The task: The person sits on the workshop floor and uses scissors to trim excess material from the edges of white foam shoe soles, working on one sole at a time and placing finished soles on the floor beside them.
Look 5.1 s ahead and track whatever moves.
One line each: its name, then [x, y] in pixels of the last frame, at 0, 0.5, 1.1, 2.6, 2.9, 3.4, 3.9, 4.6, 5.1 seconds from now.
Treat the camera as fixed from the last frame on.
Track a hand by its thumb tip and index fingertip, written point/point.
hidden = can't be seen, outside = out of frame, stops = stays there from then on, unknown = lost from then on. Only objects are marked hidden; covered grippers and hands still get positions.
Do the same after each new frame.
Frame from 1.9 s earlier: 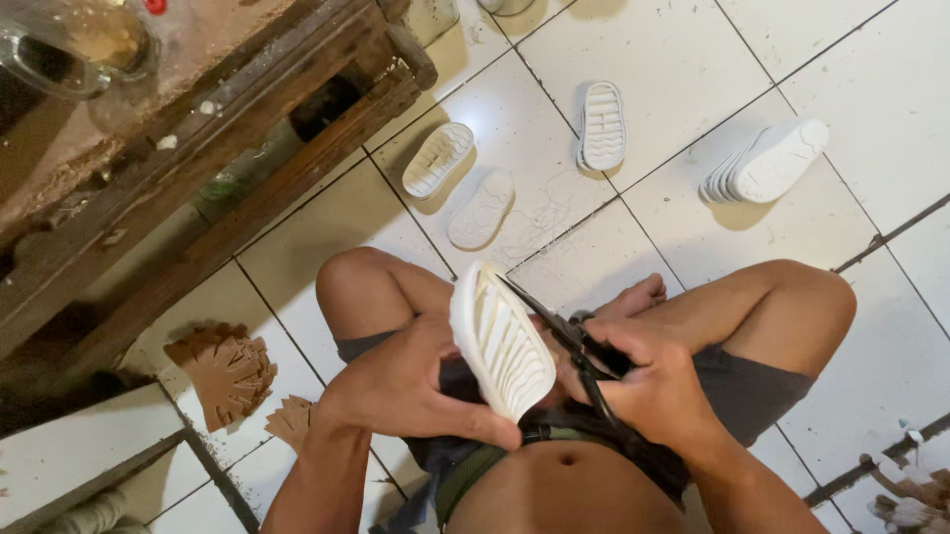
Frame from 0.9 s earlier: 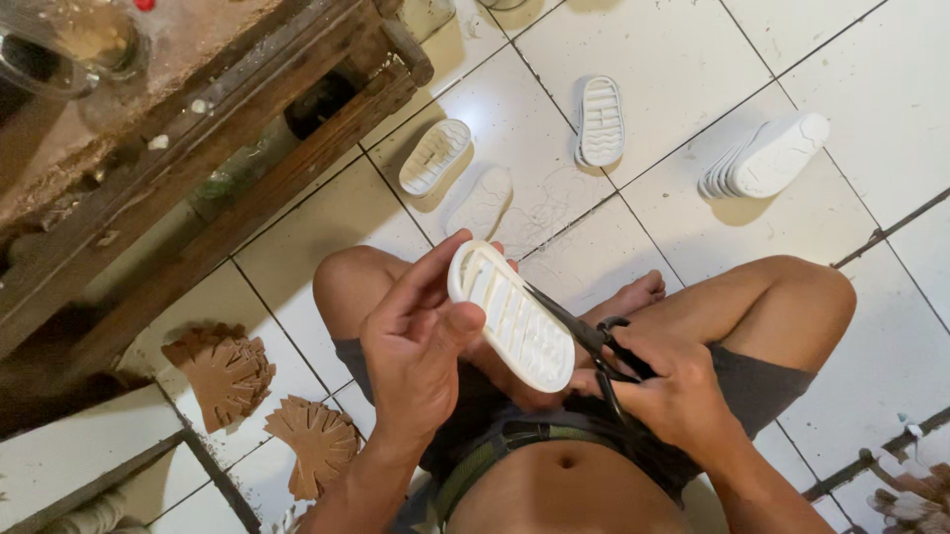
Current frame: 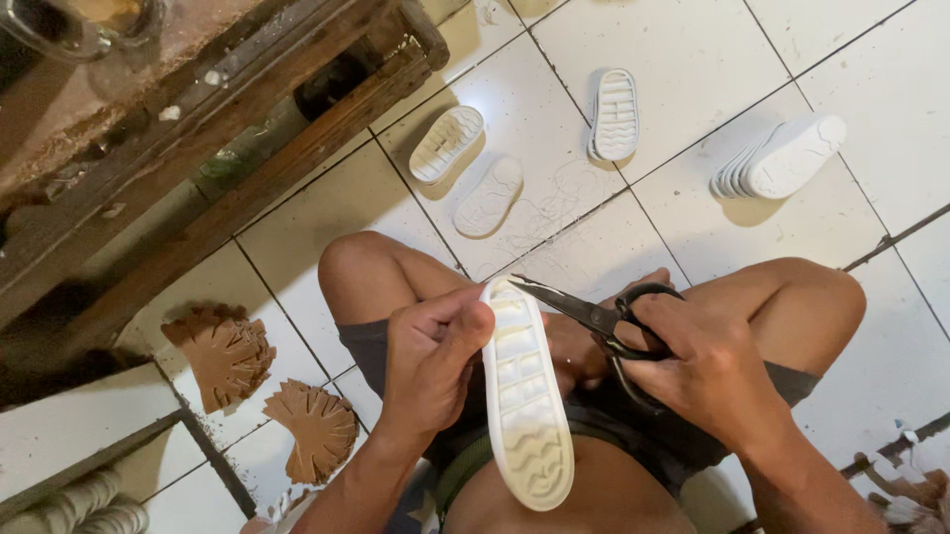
black scissors: [601, 320] [629, 313] [611, 334] [625, 313] [604, 310] [628, 235] [592, 299] [589, 297] [598, 305]
white foam shoe sole: [525, 392] [465, 379] [422, 285] [510, 322] [534, 299] [617, 105] stops
white foam shoe sole: [447, 142] [447, 142] [447, 142] [447, 142] [447, 142] [460, 133] [443, 181] [556, 295] [546, 373]
left hand: [478, 310]/[519, 300] [527, 293]/[558, 335] [492, 307]/[441, 228] [529, 365]/[548, 311] [554, 313]/[554, 282] [464, 162]/[435, 124] [387, 172]/[368, 130] [507, 269]/[494, 210] [483, 293]/[522, 259]
right hand: [623, 337]/[640, 323] [601, 353]/[597, 321] [591, 379]/[601, 323] [595, 345]/[604, 310] [576, 333]/[575, 339] [596, 223]/[590, 233] [582, 327]/[588, 315] [602, 327]/[615, 302] [607, 332]/[642, 324]

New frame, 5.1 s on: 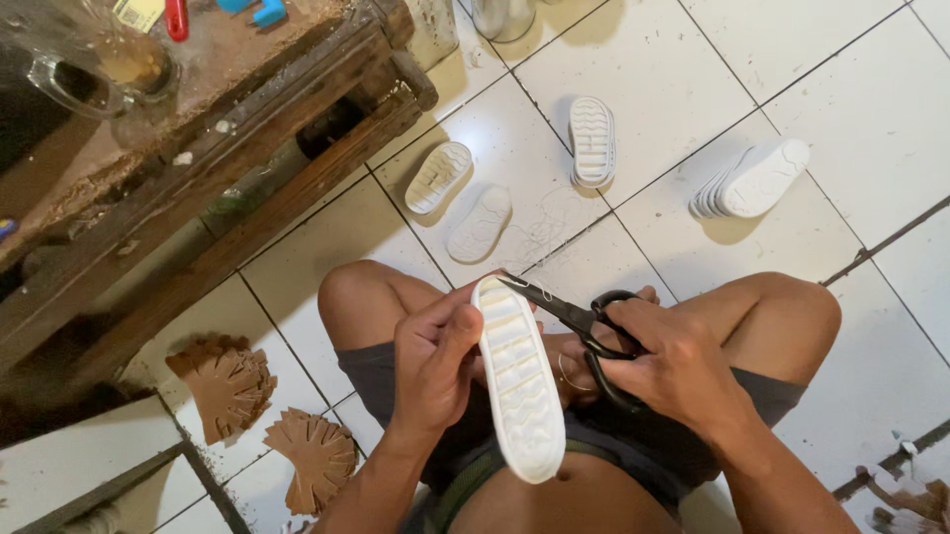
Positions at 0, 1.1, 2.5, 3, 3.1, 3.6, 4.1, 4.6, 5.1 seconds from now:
black scissors: [579, 322] [593, 333] [602, 359] [600, 360] [598, 360] [586, 354] [614, 318] [599, 353] [588, 346]
white foam shoe sole: [520, 380] [522, 398] [445, 356] [449, 311] [456, 310] [512, 336] [541, 336] [530, 332] [532, 348]
left hand: [467, 312]/[505, 281] [499, 327]/[541, 308] [531, 375]/[514, 320] [514, 383]/[477, 290] [518, 382]/[495, 300] [535, 424]/[547, 367] [523, 394]/[527, 280] [492, 346]/[488, 268] [498, 359]/[492, 286]
right hand: [589, 347]/[620, 338] [586, 380]/[579, 344] [594, 409]/[615, 383] [594, 404]/[632, 374] [590, 407]/[638, 384] [586, 389]/[612, 357] [592, 369]/[579, 356] [608, 387]/[626, 350] [602, 379]/[620, 351]

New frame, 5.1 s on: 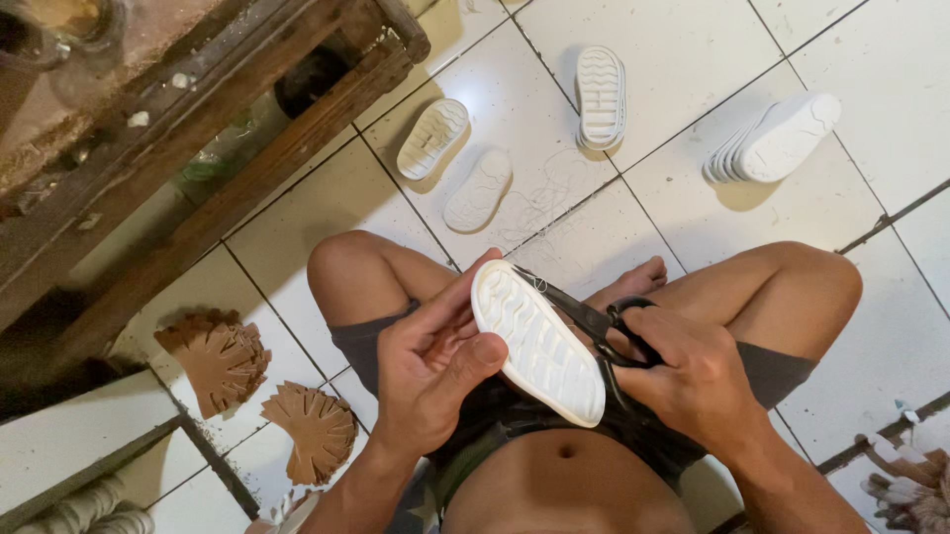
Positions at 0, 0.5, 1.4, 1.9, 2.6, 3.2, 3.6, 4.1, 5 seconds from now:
black scissors: [594, 323] [601, 321] [612, 327] [619, 315] [615, 280] [617, 342] [607, 337] [608, 332] [605, 306]
white foam shoe sole: [537, 343] [515, 382] [452, 405] [507, 376] [523, 367] [418, 339] [437, 341] [453, 318] [544, 290]
left hand: [498, 344]/[490, 261] [481, 341]/[511, 282] [479, 288]/[538, 334] [463, 277]/[546, 315] [572, 340]/[597, 304] [496, 368]/[435, 248] [502, 378]/[445, 256] [497, 376]/[483, 283] [530, 283]/[541, 268]
right hand: [608, 358]/[628, 329] [615, 345]/[636, 326] [608, 372]/[643, 330] [634, 345]/[655, 299] [596, 336]/[592, 337] [599, 390]/[642, 337] [593, 382]/[623, 359] [630, 356]/[648, 344] [575, 335]/[574, 332]

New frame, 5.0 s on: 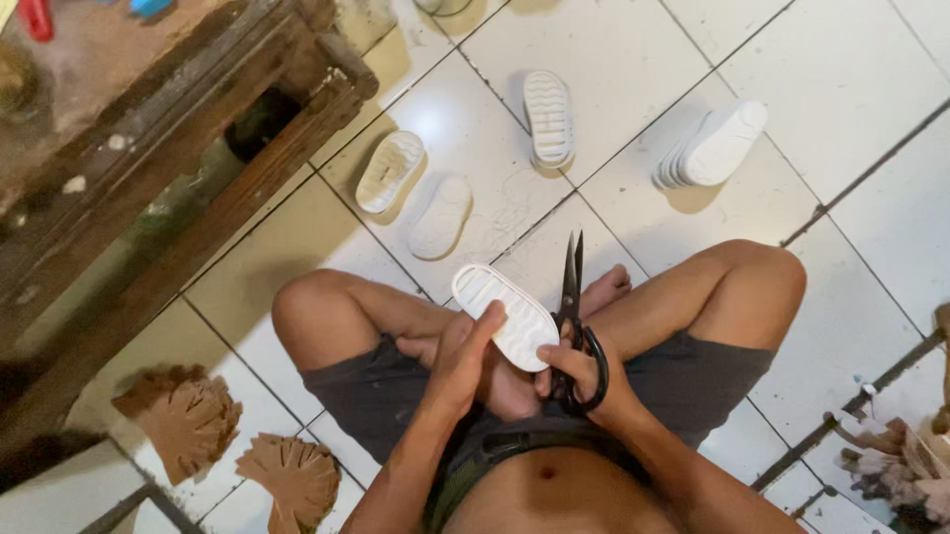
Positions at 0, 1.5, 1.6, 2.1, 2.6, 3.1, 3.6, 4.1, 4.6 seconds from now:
black scissors: [572, 320] [548, 324] [547, 314] [567, 331] [562, 343] [541, 321] [549, 319] [564, 323] [577, 318]
white foam shoe sole: [506, 316] [530, 111] stops
white foam shoe sole: [389, 171] [485, 341] [483, 353] [473, 340] [464, 316] [479, 342] [476, 387] [455, 411] [440, 388]
left hand: [496, 306]/[507, 289] [451, 291]/[481, 260] [444, 291]/[493, 285] [418, 292]/[458, 257] [415, 320]/[413, 248] [438, 332]/[446, 271] [441, 329]/[488, 327] [439, 316]/[504, 334] [477, 286]/[533, 356]
right hand: [545, 352]/[545, 349] [538, 354]/[547, 332] [545, 353]/[572, 307] [555, 368]/[556, 342] [558, 382]/[582, 347] [554, 349]/[571, 326] [553, 345]/[580, 324] [566, 349]/[615, 340] [557, 353]/[558, 333]

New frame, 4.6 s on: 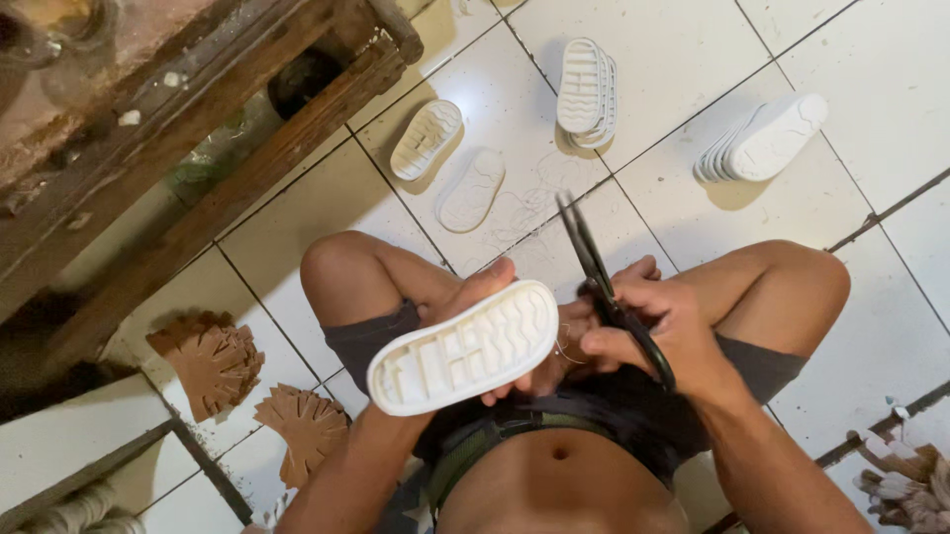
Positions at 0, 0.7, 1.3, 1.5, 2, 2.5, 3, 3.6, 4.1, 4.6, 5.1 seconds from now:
black scissors: [606, 300] [590, 315] [592, 320] [573, 318] [602, 283] [593, 325] [574, 317] [587, 318] [599, 296] [584, 301] [590, 344]
white foam shoe sole: [463, 349] [406, 294] [460, 293] [467, 291] [475, 324] [467, 288] [511, 319] [505, 392] [476, 398] [414, 272] [419, 378]
left hand: [507, 257]/[556, 333] [488, 340]/[443, 246] [512, 365]/[497, 269] [520, 375]/[517, 297] [514, 429]/[539, 300] [395, 277]/[407, 209] [474, 321]/[460, 246] [453, 319]/[498, 292] [508, 297]/[541, 326] [432, 305]/[454, 244] [418, 295]/[461, 264]
right hand: [581, 332]/[584, 312] [584, 370]/[618, 329] [595, 350]/[634, 330] [580, 356]/[609, 323] [574, 333]/[561, 315] [576, 371]/[590, 324] [586, 341]/[614, 338] [607, 334]/[622, 320] [574, 346]/[562, 327] [575, 341]/[562, 329] [579, 401]/[603, 349]

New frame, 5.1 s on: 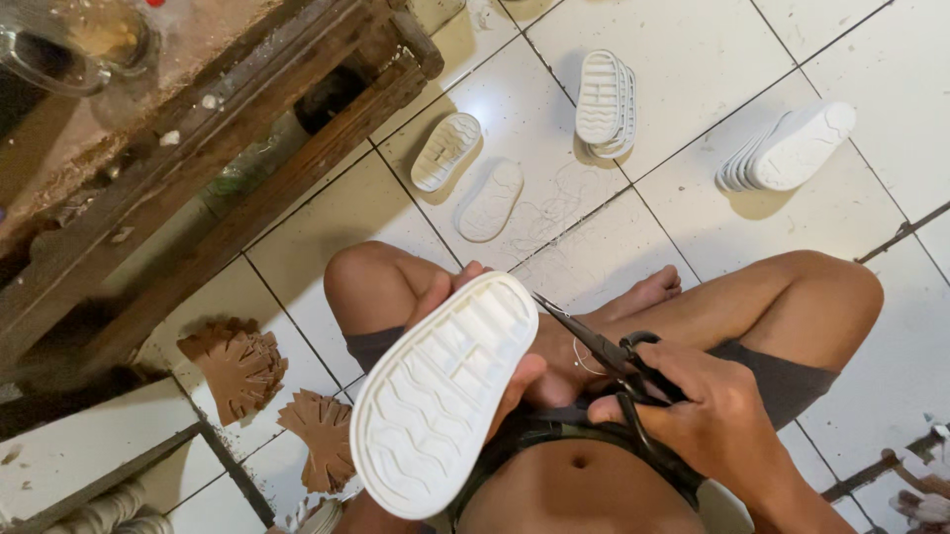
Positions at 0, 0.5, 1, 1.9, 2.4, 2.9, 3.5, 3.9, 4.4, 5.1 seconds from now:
black scissors: [612, 357] [616, 358] [614, 350] [612, 356] [590, 348] [598, 308] [606, 251] [598, 302] [604, 317] [579, 307]
white foam shoe sole: [444, 392] [471, 403] [452, 362] [436, 314] [495, 331] [517, 304] [651, 91] stops
white foam shoe sole: [445, 151] [445, 151] [445, 151] [445, 151] [445, 151] [445, 151] [452, 140] [460, 188] [492, 271] [527, 313]
left hand: [440, 308]/[482, 278] [464, 336]/[478, 291] [533, 381]/[501, 315] [510, 366]/[475, 280] [539, 402]/[532, 321] [543, 315]/[552, 293] [461, 172]/[442, 138] [422, 183]/[397, 145] [432, 258]/[426, 190] [486, 300]/[471, 231]
right hand: [600, 415]/[625, 362] [599, 407]/[637, 371] [603, 393]/[647, 376] [601, 392]/[635, 366] [597, 383]/[630, 363] [569, 342]/[566, 332] [578, 253]/[579, 255] [590, 324]/[589, 324] [595, 358]/[617, 317] [593, 335]/[610, 311]

